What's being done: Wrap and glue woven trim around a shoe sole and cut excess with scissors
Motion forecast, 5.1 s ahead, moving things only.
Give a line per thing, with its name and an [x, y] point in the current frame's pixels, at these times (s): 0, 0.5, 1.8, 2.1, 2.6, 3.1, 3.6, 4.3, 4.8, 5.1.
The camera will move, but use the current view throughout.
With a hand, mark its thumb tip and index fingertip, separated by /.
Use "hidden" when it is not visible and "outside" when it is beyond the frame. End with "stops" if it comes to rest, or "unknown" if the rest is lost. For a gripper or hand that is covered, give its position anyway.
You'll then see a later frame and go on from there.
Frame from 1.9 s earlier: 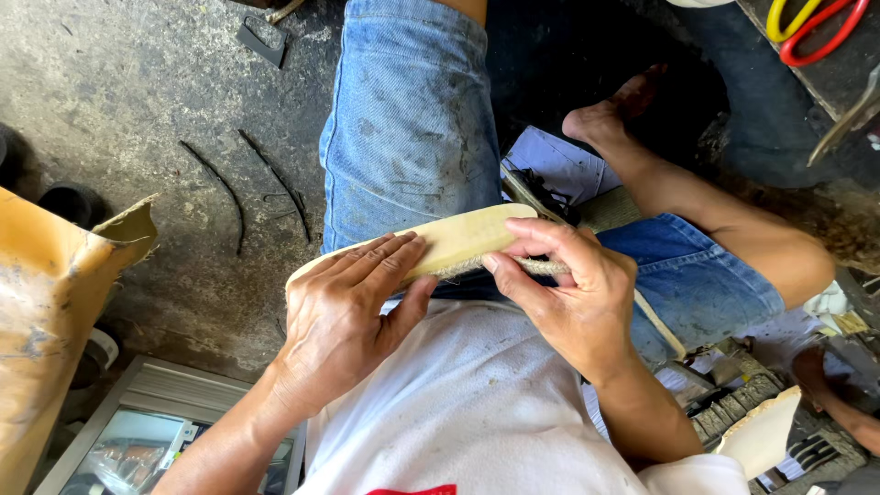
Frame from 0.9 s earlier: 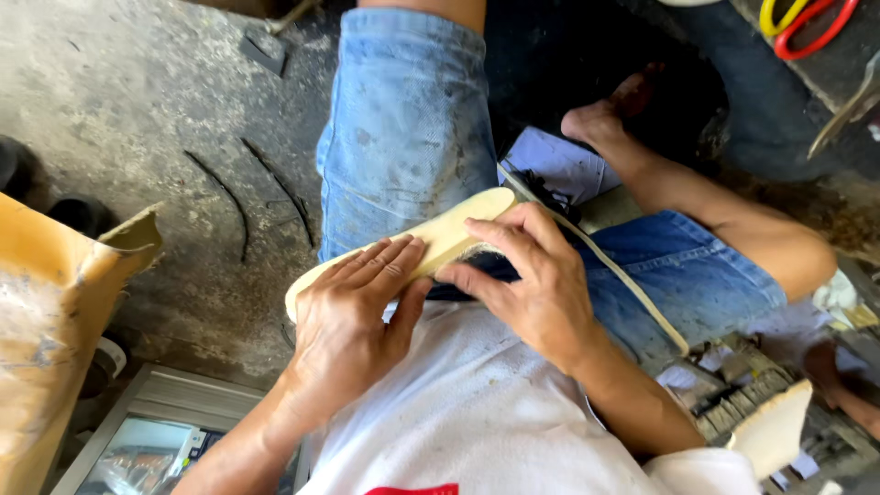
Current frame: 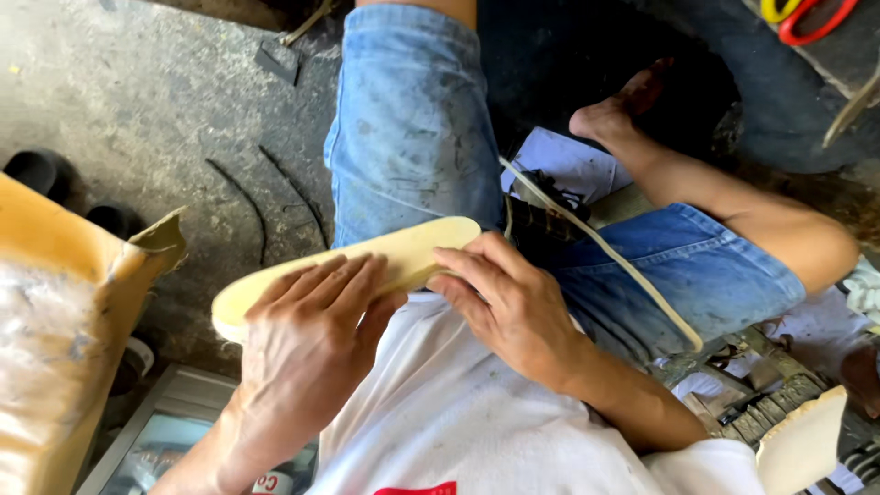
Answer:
cream shoe sole: [355, 268] [362, 251] [364, 245] [366, 243] [368, 246] [363, 251] [396, 270] [628, 273] [648, 266] [645, 261]
woven trim strip: [550, 220] [502, 252] [506, 253] [507, 251] [492, 242] [485, 243] [527, 287] [711, 363] [717, 349] [709, 334]
left hand: [406, 299]/[396, 277] [405, 276]/[402, 232] [418, 265]/[397, 236] [418, 265]/[399, 234] [424, 261]/[402, 234] [376, 278]/[383, 236] [358, 358]/[362, 263] [649, 343]/[690, 296] [678, 334]/[711, 281] [684, 357]/[706, 270]
right hand: [438, 287]/[435, 254] [444, 297]/[442, 259] [465, 252]/[475, 231] [465, 249]/[475, 228] [442, 254]/[451, 203] [437, 251]/[435, 221] [477, 301]/[481, 261] [680, 371]/[744, 343] [703, 369]/[770, 377] [716, 352]/[768, 351]

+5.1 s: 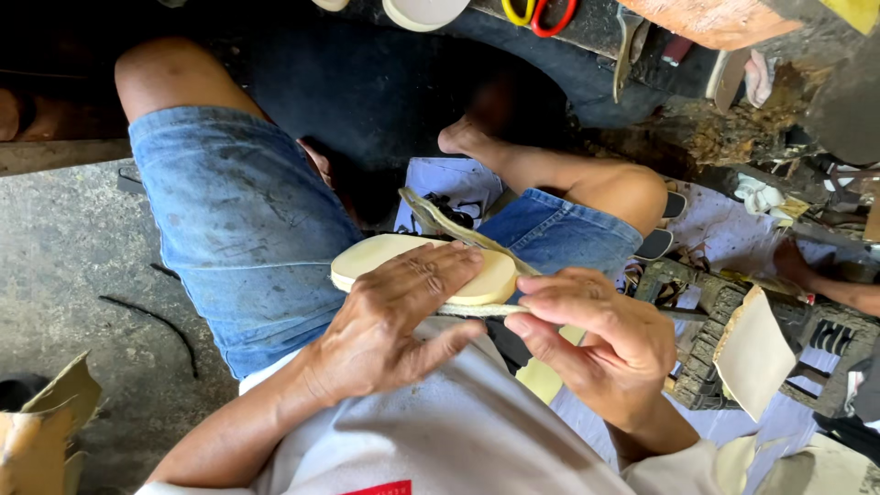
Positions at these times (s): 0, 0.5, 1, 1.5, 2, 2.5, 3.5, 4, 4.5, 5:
cream shoe sole: [424, 269] [423, 261] [422, 263] [425, 263] [424, 265] [421, 270] [409, 290] [440, 291] [400, 305] [392, 298]
woven trim strip: [498, 311] [492, 323] [492, 294] [493, 289] [492, 291] [496, 266] [475, 271] [501, 323] [470, 349] [445, 353]
left hand: [480, 338]/[476, 259] [469, 320]/[476, 253] [460, 313]/[470, 255] [460, 311]/[475, 254] [460, 314]/[469, 255] [465, 306]/[470, 257] [474, 343]/[479, 296] [479, 381]/[478, 281] [429, 374]/[426, 302] [410, 376]/[421, 304]
right hand: [512, 323]/[538, 309] [502, 362]/[506, 340] [507, 302]/[520, 291] [505, 296]/[521, 283] [506, 294]/[518, 278] [492, 286]/[501, 269] [491, 340]/[486, 305] [504, 347]/[504, 302] [476, 366]/[478, 326] [454, 365]/[455, 335]

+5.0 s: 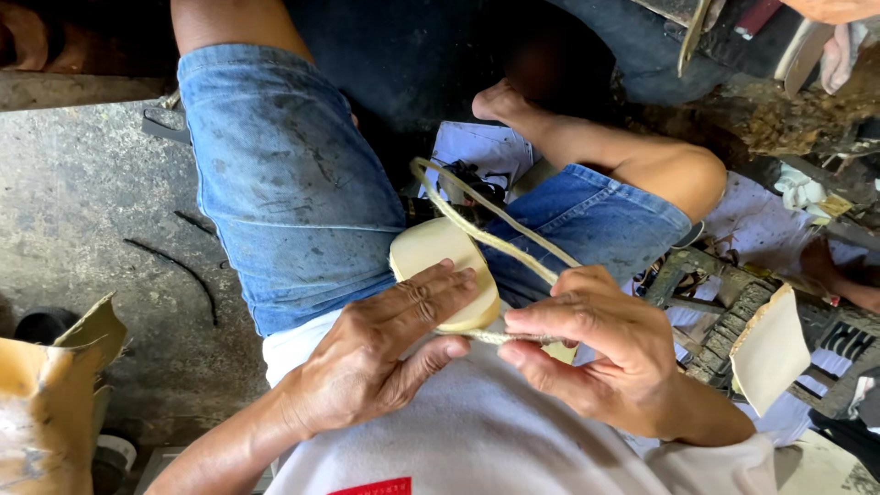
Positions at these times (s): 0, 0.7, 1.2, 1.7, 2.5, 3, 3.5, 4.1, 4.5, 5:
cream shoe sole: [444, 274] [440, 268] [421, 284] [393, 297] [412, 194] [383, 235] [482, 144] [639, 110] [587, 126] [644, 121]
woven trim strip: [498, 337] [513, 312] [440, 232] [458, 250] [493, 284] [468, 252] [506, 239] [587, 274] [587, 275] [649, 157]
left hand: [459, 357]/[473, 283] [454, 346]/[470, 285] [444, 349]/[453, 283] [390, 334]/[386, 281] [399, 232]/[332, 128] [424, 307]/[425, 234] [421, 156]/[455, 114] [588, 151]/[675, 68] [585, 216]/[621, 129] [589, 194]/[658, 51]
right hand: [505, 349]/[511, 320] [491, 329]/[499, 300] [490, 292]/[477, 266] unknown

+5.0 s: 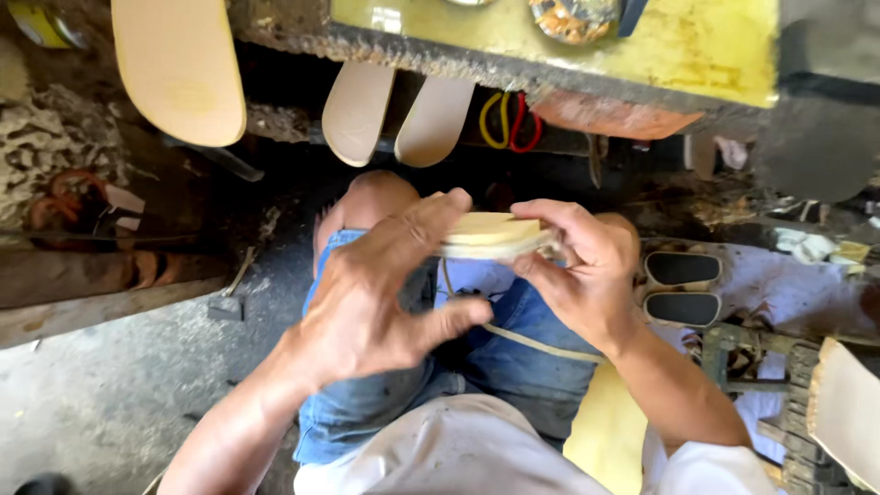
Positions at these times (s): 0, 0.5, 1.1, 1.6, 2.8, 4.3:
cream shoe sole: [488, 234] [377, 218] [373, 249] [376, 249] [439, 220] [384, 262]
woven trim strip: [516, 253] [418, 263] [386, 300] [393, 293] [511, 312] [376, 315]
left hand: [461, 283]/[460, 201] [384, 301]/[377, 239] [352, 318]/[358, 265] [363, 310]/[361, 250] [461, 272]/[472, 251] [345, 339]/[347, 294]
right hand: [509, 255]/[525, 208] [404, 287]/[400, 226] [401, 307]/[408, 303] [410, 301]/[412, 278] [495, 252]/[481, 231] [379, 317]/[387, 308]

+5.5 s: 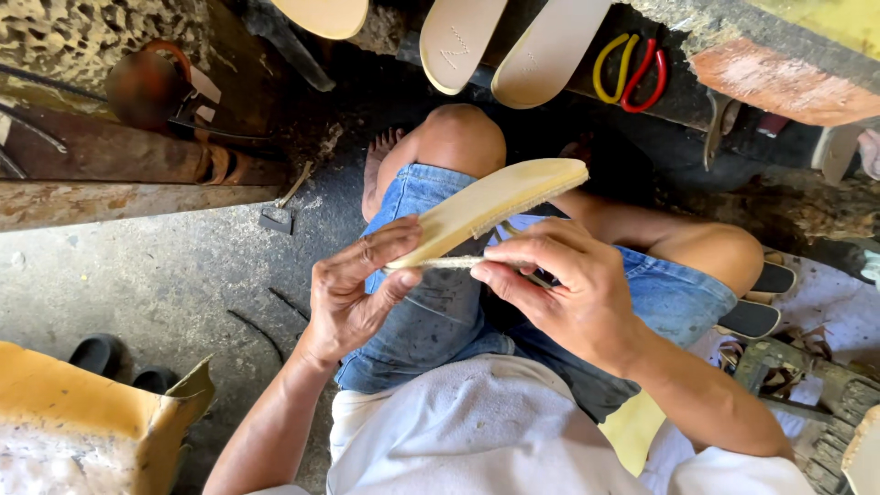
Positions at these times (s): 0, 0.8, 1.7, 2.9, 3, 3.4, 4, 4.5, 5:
cream shoe sole: [484, 206] [478, 203] [480, 207] [439, 241] [449, 237] [547, 202] [568, 195] [593, 197] [578, 177]
woven trim strip: [461, 261] [445, 248] [462, 242] [476, 216] [480, 207] [553, 281] [538, 293] [558, 295] [557, 292]
left hand: [417, 278]/[419, 241] [406, 269]/[410, 242] [423, 257]/[413, 237] [397, 207]/[354, 162] [404, 174]/[369, 134] [460, 225]/[438, 180] [486, 210]/[497, 183] [510, 190]/[514, 174] [484, 183]/[496, 153]
right hand: [478, 265]/[490, 251] [461, 242]/[464, 232] [481, 239]/[479, 234] [456, 229]/[449, 192] [462, 219]/[458, 176] [531, 211]/[514, 194] [519, 205]/[517, 181] [515, 195]/[519, 190] [528, 175]/[526, 174]

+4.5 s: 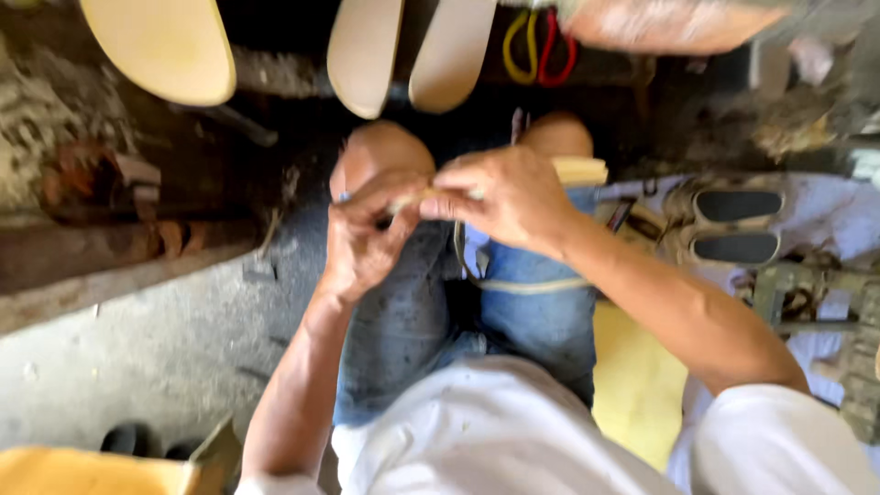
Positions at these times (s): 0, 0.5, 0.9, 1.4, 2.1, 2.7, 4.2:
cream shoe sole: [502, 183] [486, 168] [426, 231] [421, 184] [456, 220] [450, 220] [404, 214]
woven trim strip: [495, 285] [496, 282] [490, 279] [495, 310] [481, 292] [478, 298] [462, 293]
red and yellow handled scissors: [540, 44] [540, 44] [540, 44] [540, 44] [535, 49] [560, 73] [589, 98]
left hand: [424, 197]/[424, 181] [400, 196]/[404, 166] [391, 181]/[334, 101] [381, 194]/[317, 136] [385, 261]/[381, 230] [388, 256]/[375, 225] [361, 273]/[344, 251]
right hand: [425, 201]/[434, 194] [436, 179]/[437, 178] [445, 191]/[440, 98] [472, 221]/[508, 75] [536, 69]/[541, 61] [548, 82]/[564, 93] [583, 103]/[591, 71]

